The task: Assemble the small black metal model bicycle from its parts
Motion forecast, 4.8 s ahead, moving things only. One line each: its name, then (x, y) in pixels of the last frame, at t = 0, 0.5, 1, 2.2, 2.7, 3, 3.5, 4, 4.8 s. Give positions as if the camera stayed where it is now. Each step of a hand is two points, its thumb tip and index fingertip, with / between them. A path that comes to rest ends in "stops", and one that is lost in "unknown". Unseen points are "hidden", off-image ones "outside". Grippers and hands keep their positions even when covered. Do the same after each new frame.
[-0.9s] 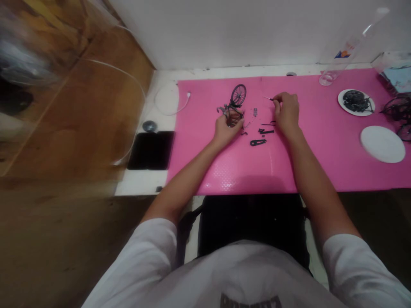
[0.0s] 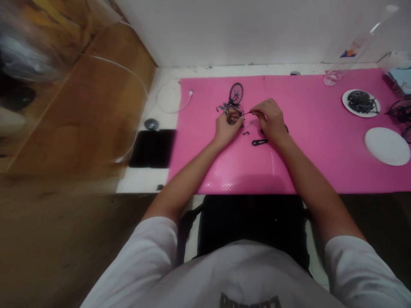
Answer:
right hand: (250, 111)/(248, 113) (248, 113)/(245, 115) (246, 115)/(251, 120) (247, 114)/(250, 115) (242, 118)/(245, 117) (245, 117)/(247, 119) (238, 119)/(243, 115) (240, 115)/(245, 115) (243, 114)/(244, 113)

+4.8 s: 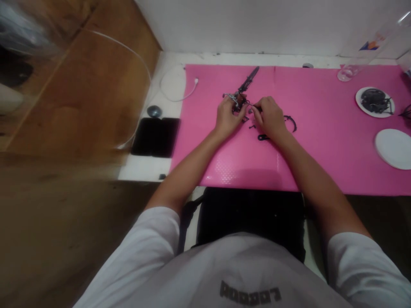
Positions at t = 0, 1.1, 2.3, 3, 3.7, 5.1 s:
small black screwdriver: (256, 106) (268, 106) (276, 107) stops
left hand: (251, 104)/(247, 97) (253, 106)/(251, 101) (246, 97)/(244, 102) (250, 102)/(248, 103) (253, 108)/(251, 108) (253, 108)/(251, 106)
right hand: (251, 107)/(251, 107) (261, 102)/(258, 105) (249, 113)/(247, 112) (250, 111)/(252, 109) (253, 107)/(251, 108) (252, 107)/(253, 107)

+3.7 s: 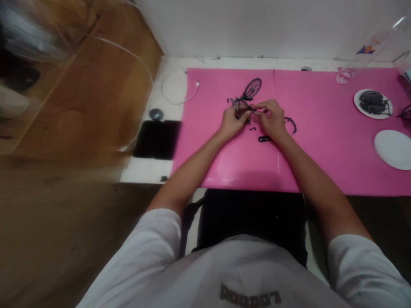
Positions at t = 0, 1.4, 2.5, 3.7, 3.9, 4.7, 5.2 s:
left hand: (253, 110)/(251, 110) (253, 110)/(251, 108) (254, 110)/(250, 111) (253, 105)/(251, 108) (253, 105)/(253, 105) (250, 98)/(250, 99) (248, 99)/(249, 96)
right hand: (253, 109)/(251, 110) (252, 109)/(253, 110) (252, 111)/(252, 110) (252, 109)/(249, 106) (252, 110)/(250, 106) (257, 133)/(261, 129) (257, 141)/(263, 137)

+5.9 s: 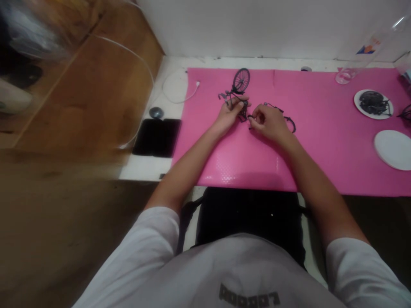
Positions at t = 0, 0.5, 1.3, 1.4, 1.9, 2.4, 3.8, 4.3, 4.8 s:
small black model bicycle: (236, 97) (242, 102) (241, 103) (242, 103) (243, 104) (244, 104) stops
black model chain guard: (254, 118) (255, 109) (250, 115) (250, 115) (252, 119) (252, 120) (253, 117) stops
left hand: (246, 100)/(249, 96) (253, 106)/(256, 104) (253, 107)/(253, 108) (253, 107)/(253, 107) (254, 109)/(254, 111) (256, 109)/(258, 109) (256, 117)/(255, 105) stops
right hand: (249, 120)/(252, 119) (250, 110)/(255, 109) (244, 116)/(245, 106) (243, 116)/(245, 106) (246, 111)/(251, 107) (243, 111)/(250, 107) (252, 104)/(254, 110) stops

